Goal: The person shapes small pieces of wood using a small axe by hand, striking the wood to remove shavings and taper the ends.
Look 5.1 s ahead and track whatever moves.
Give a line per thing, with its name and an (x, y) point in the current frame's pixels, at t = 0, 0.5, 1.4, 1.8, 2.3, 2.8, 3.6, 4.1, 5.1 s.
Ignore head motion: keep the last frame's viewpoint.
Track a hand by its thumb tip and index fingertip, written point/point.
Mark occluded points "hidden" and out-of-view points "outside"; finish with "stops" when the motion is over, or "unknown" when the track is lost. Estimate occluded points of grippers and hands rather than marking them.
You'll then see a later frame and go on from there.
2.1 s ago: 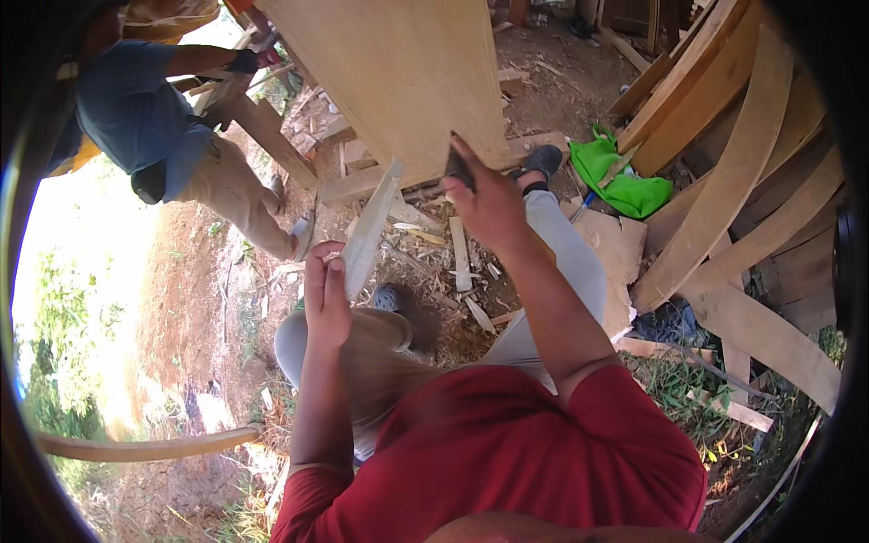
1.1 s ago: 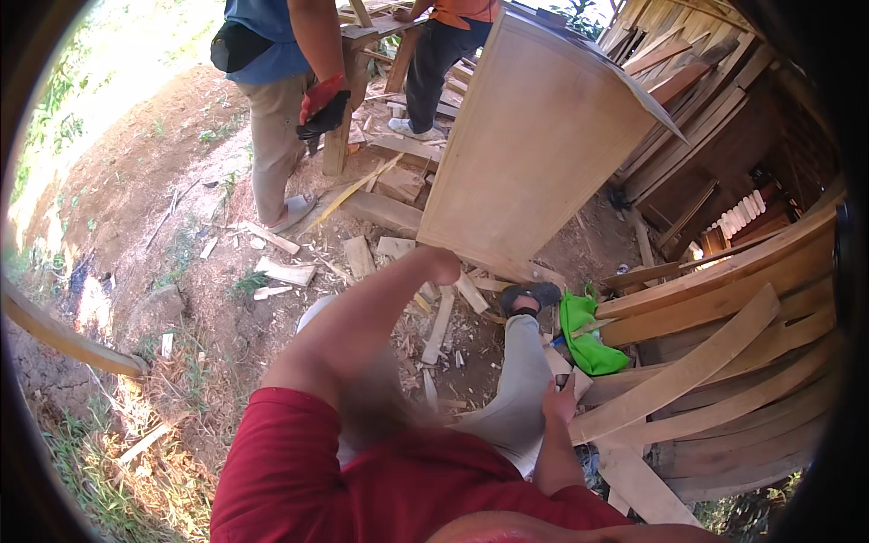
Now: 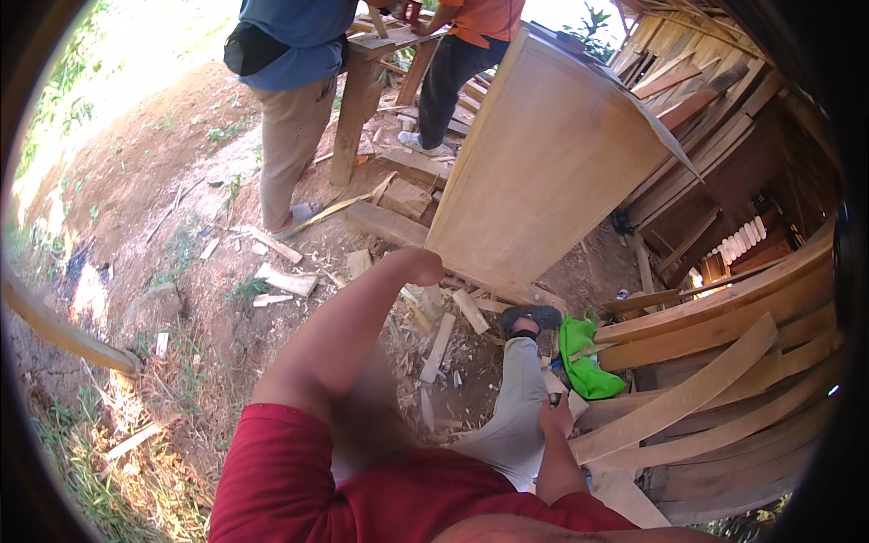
small axe with wooden handle: (554, 399) (553, 399) (552, 400) (549, 396) (550, 396) (559, 405) (586, 390) (546, 419) (515, 397)
pale tapered wooden wedge: (425, 300) (417, 301) (421, 308) (413, 294) (419, 308) (432, 312) (393, 313) (408, 315) (430, 343)
left hand: (427, 277)/(424, 278) (425, 276)/(418, 279) (425, 280)/(409, 292) (400, 287)/(387, 288) (424, 293)/(408, 301) (435, 292)/(424, 297) (401, 279)/(401, 288) (409, 288)/(404, 296) (428, 335)/(424, 343)
right hand: (547, 399)/(568, 390) (546, 401)/(566, 392) (544, 399)/(565, 390) (541, 399)/(562, 390) (543, 398)/(562, 390) (550, 404)/(569, 395) (575, 390)/(596, 375) (562, 355)/(545, 377) (532, 348)/(516, 358)

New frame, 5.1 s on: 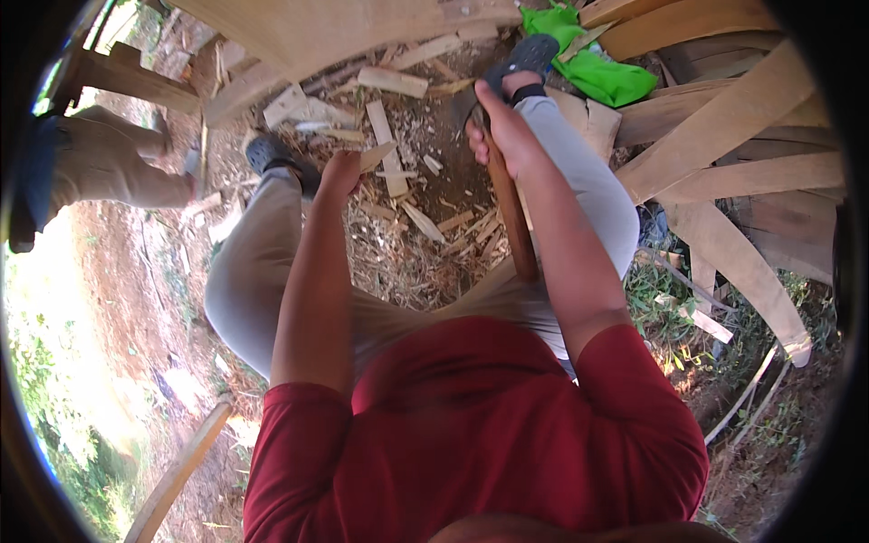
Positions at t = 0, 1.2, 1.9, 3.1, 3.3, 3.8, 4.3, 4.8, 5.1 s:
small axe with wooden handle: (498, 172) (394, 150) (394, 143) (389, 149) (398, 157) (403, 157) (402, 158) (396, 151) (395, 149)
pale tapered wooden wedge: (371, 157) (383, 168) (379, 169) stops
left hand: (359, 154)/(366, 162) (376, 164)/(371, 169) (364, 168)/(366, 175) stops
right hand: (480, 92)/(469, 117) (381, 150)/(391, 146) (381, 141)/(387, 143) (379, 149)/(385, 147) (384, 152)/(390, 149) (388, 158)/(397, 153) (387, 154)/(394, 152) (384, 151)/(391, 152) (385, 148)/(392, 144)

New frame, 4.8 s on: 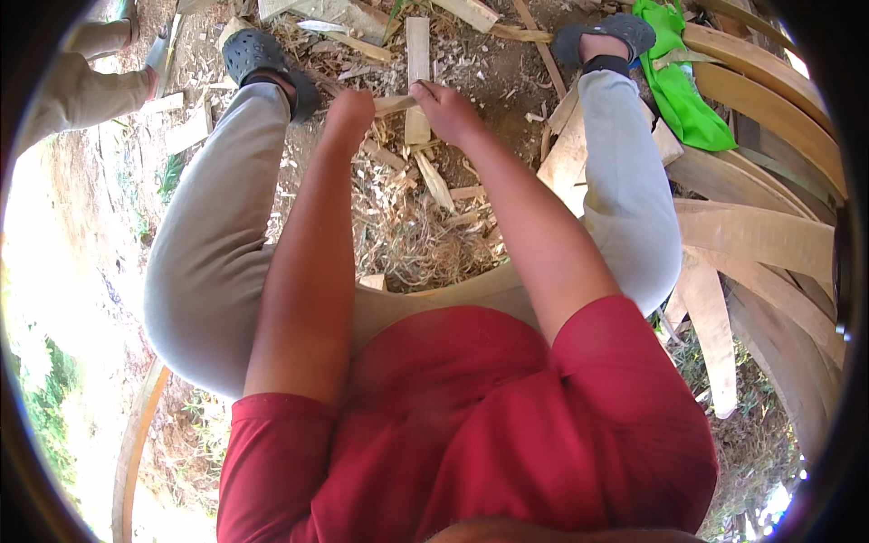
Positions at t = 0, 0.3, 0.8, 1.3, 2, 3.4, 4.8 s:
small axe with wooden handle: (428, 91) (427, 88) (427, 92) (583, 130) (693, 398) (452, 166) (451, 167)
pale tapered wooden wedge: (390, 103) (392, 106) (389, 104) (472, 12) (673, 425) (403, 95) (404, 111)
left hand: (364, 99)/(371, 108) (369, 97)/(367, 105) (361, 110)/(366, 112) (389, 37)/(410, 24) (563, 501)/(598, 400) (402, 93)/(381, 98) (406, 106)/(386, 118)
right hand: (414, 89)/(418, 86) (417, 85)/(422, 78) (424, 87)/(423, 86) (601, 31)/(582, 30) (769, 407)/(788, 351) (432, 79)/(420, 84) (428, 88)/(418, 93)

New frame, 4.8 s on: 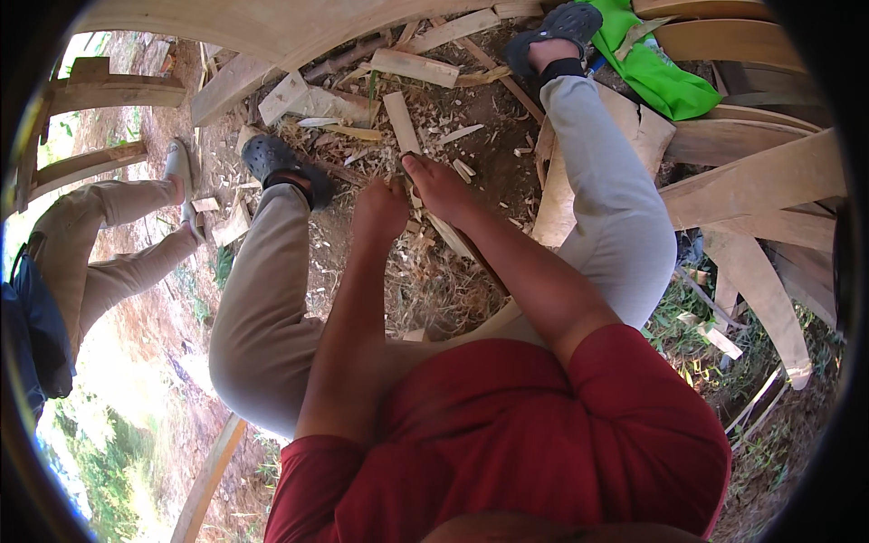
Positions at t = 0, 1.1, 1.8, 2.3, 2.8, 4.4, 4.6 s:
small axe with wooden handle: (451, 221) (403, 166) (407, 155) (399, 161) (396, 156) (407, 154) (410, 149)
right hand: (407, 159)/(406, 163) (393, 160)/(397, 156) (401, 155)/(403, 154) (392, 154)/(394, 153) (393, 153)/(393, 153) (404, 148)/(406, 147) (408, 143)/(407, 145)

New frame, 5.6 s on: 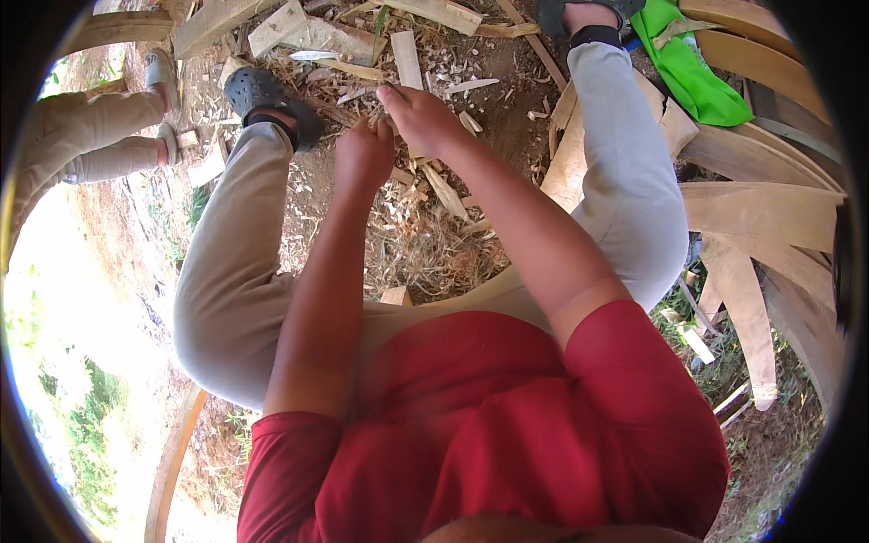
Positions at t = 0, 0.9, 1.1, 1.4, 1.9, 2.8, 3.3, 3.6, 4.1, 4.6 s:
small axe with wooden handle: (390, 94) (452, 160) (400, 95) (405, 98) (405, 96) (406, 95) (407, 95) (389, 89) (388, 89) (411, 86)
pale tapered wooden wedge: (377, 122) (389, 116) (384, 112) (386, 117) (386, 113) (389, 115) (396, 121) stops
left hand: (384, 116)/(374, 128) (385, 113)/(373, 127) (378, 110)/(369, 125) (387, 110)/(373, 125) (389, 111)/(374, 127) (391, 117)/(377, 119) (399, 129)/(386, 119) stops
right hand: (379, 89)/(383, 93) (407, 85)/(402, 94) (397, 81)/(397, 87) (394, 90)/(399, 82) (404, 91)/(408, 90) (404, 90)/(405, 92) (402, 80)/(415, 115) (383, 86)/(389, 94) (384, 88)/(391, 87) (402, 82)/(406, 88)

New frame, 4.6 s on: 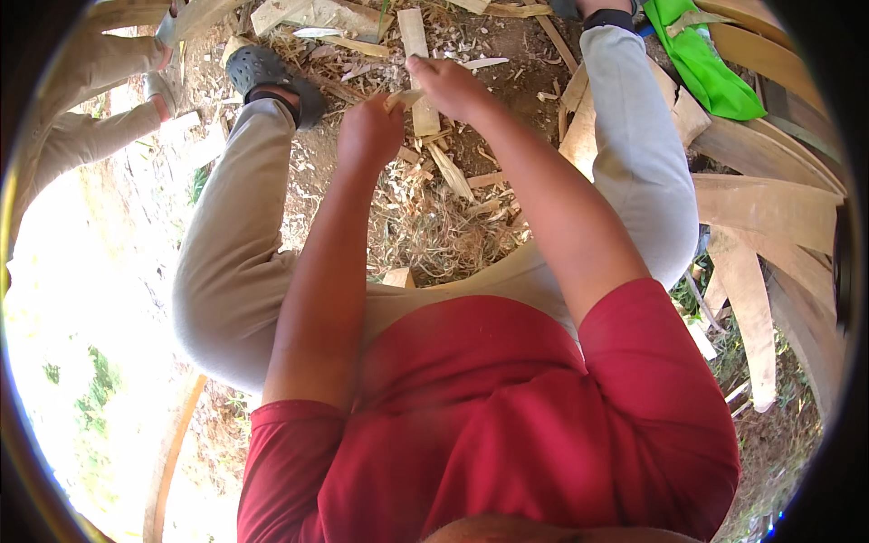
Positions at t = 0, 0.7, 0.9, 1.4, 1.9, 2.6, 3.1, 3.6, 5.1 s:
small axe with wooden handle: (420, 65) (469, 115) (500, 115) (584, 171) (639, 152) (435, 103) (435, 111) (437, 107) (481, 148)
pale tapered wooden wedge: (402, 99) (401, 96) (387, 77) (382, 21) (405, 124) (403, 108) (421, 109) stops
left hand: (401, 105)/(391, 105) (392, 98)/(383, 98) (364, 78)/(369, 79) (322, 110)/(346, 71) (363, 160)/(389, 151) (385, 113)/(387, 117) (405, 109)/(403, 115) stops
right hand: (410, 60)/(414, 68) (427, 40)/(418, 63) (469, 26)/(460, 51) (643, 57)/(601, 77) (630, 176)/(621, 95) (431, 113)/(434, 96) (430, 118)/(432, 101) (438, 108)/(435, 105) (431, 83)/(440, 98)

